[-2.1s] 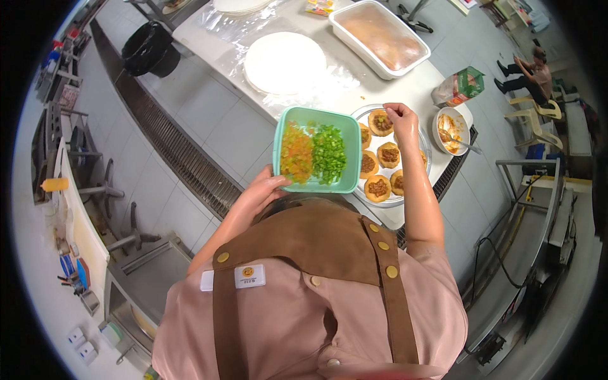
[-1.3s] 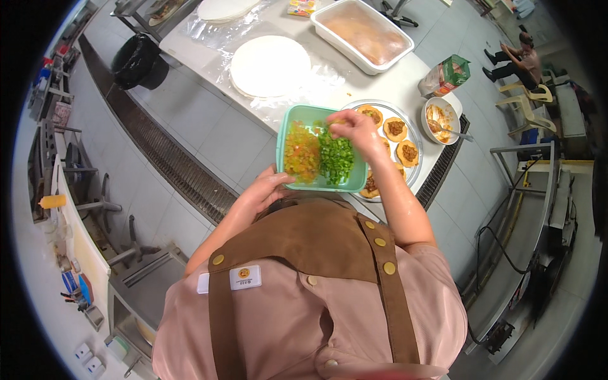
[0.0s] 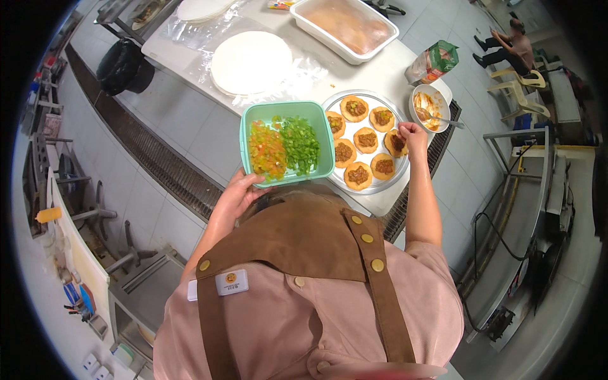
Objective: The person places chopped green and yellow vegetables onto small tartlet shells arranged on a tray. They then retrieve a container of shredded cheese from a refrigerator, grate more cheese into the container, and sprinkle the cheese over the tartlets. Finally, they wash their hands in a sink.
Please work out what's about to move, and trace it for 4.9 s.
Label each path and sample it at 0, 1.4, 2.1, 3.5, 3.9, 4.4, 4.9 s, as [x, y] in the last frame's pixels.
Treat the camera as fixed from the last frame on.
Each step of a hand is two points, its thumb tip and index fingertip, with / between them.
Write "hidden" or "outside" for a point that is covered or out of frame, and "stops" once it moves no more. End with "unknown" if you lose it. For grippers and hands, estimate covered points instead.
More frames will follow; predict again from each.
green plastic container of chopped vegetables: [286, 142] [322, 156] [298, 148] [289, 143] [291, 143] [308, 147] [299, 147]
left hand: [262, 176]/[264, 163] [288, 181]/[289, 169] [268, 178]/[266, 164] [261, 174]/[260, 163] [262, 173]/[260, 164] [277, 176]/[275, 166] [271, 177]/[269, 167]
right hand: [400, 125]/[398, 124] [317, 146]/[314, 141] [404, 145]/[400, 138] [370, 137]/[372, 136] [371, 140]/[369, 135] [306, 155]/[308, 144] [317, 149]/[317, 143]

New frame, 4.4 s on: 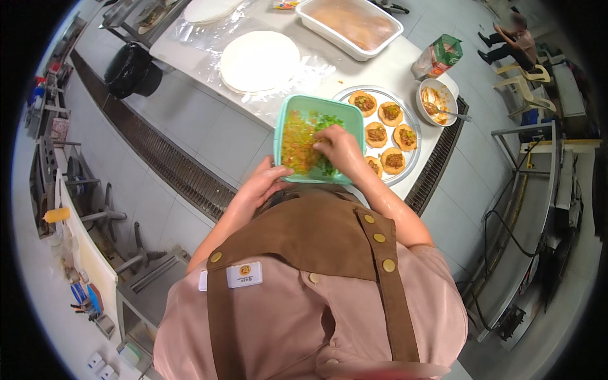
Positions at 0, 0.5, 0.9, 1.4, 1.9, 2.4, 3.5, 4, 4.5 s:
green plastic container of chopped vegetables: [319, 140] [311, 140] [288, 134] [296, 140] [303, 137] [302, 135] [307, 133] stops
left hand: [289, 168]/[287, 159] [283, 169]/[281, 161] [264, 165]/[261, 156] [270, 169]/[270, 161] [275, 167]/[274, 156] [275, 166]/[273, 158] [278, 162]/[276, 154] stops
right hand: [318, 148]/[319, 137] [328, 142]/[328, 135] [354, 146]/[353, 143] [352, 138]/[350, 135] [384, 149]/[385, 146] [365, 143]/[366, 138] [397, 157]/[399, 154] [401, 162]/[397, 157] [373, 176]/[367, 164]

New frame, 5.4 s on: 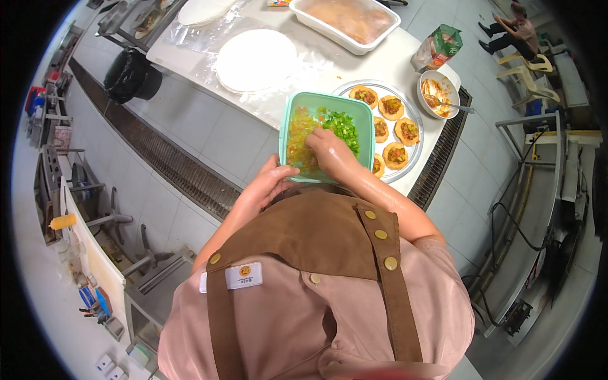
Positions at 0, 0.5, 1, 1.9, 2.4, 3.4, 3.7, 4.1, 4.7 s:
green plastic container of chopped vegetables: [326, 138] [298, 128] [307, 131] [291, 135] [285, 133] [287, 132] stops
left hand: [296, 168]/[294, 156] [273, 158]/[270, 150] [277, 162]/[276, 152] [266, 169]/[264, 157] [262, 167]/[259, 157] [266, 166]/[264, 158] stops
right hand: [315, 153]/[310, 145] [376, 160]/[377, 156] [373, 159]/[369, 151] [351, 132]/[350, 124] [360, 142]/[357, 136] [350, 112]/[348, 108] [349, 105]/[346, 102] [321, 131]/[310, 122] [367, 92]/[367, 87]

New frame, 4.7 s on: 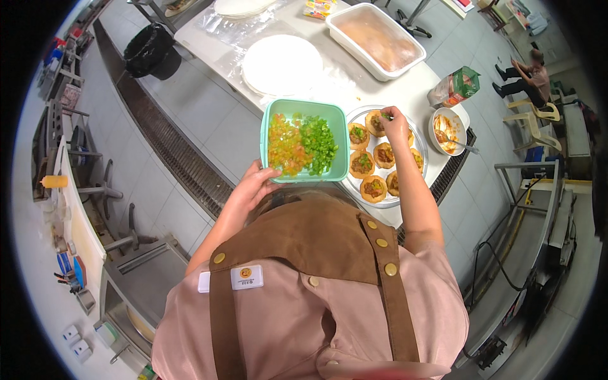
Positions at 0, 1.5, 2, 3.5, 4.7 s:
right hand: [381, 117]/[383, 113] [338, 150]/[331, 140] [331, 150]/[329, 140] [354, 142]/[354, 132] [392, 159]/[388, 150]

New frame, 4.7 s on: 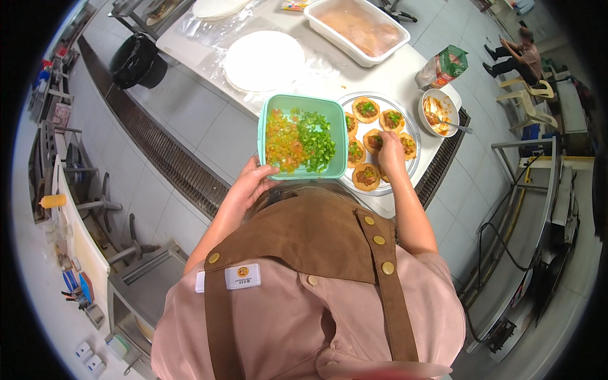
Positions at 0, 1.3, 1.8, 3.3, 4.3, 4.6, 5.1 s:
right hand: [385, 144]/[380, 135] [346, 146]/[345, 137] [374, 182]/[369, 171] [392, 165]/[390, 159] [401, 170]/[401, 168] [386, 186]/[388, 185] [398, 177]/[399, 173]

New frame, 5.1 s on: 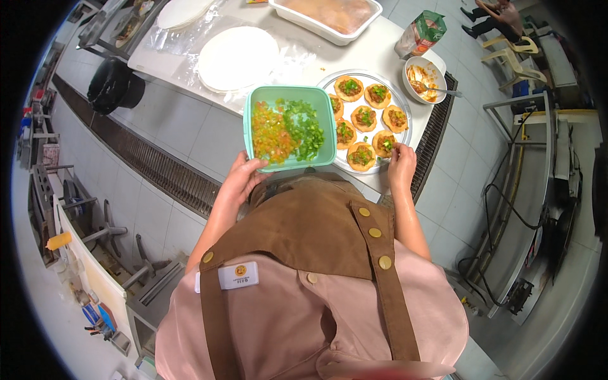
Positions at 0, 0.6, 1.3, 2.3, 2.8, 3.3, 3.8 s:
right hand: [394, 151]/[394, 147] [381, 159]/[387, 158] [385, 140]/[386, 137] [373, 154]/[373, 153] [377, 147]/[371, 142] [368, 132]/[363, 127] [353, 116]/[353, 114]

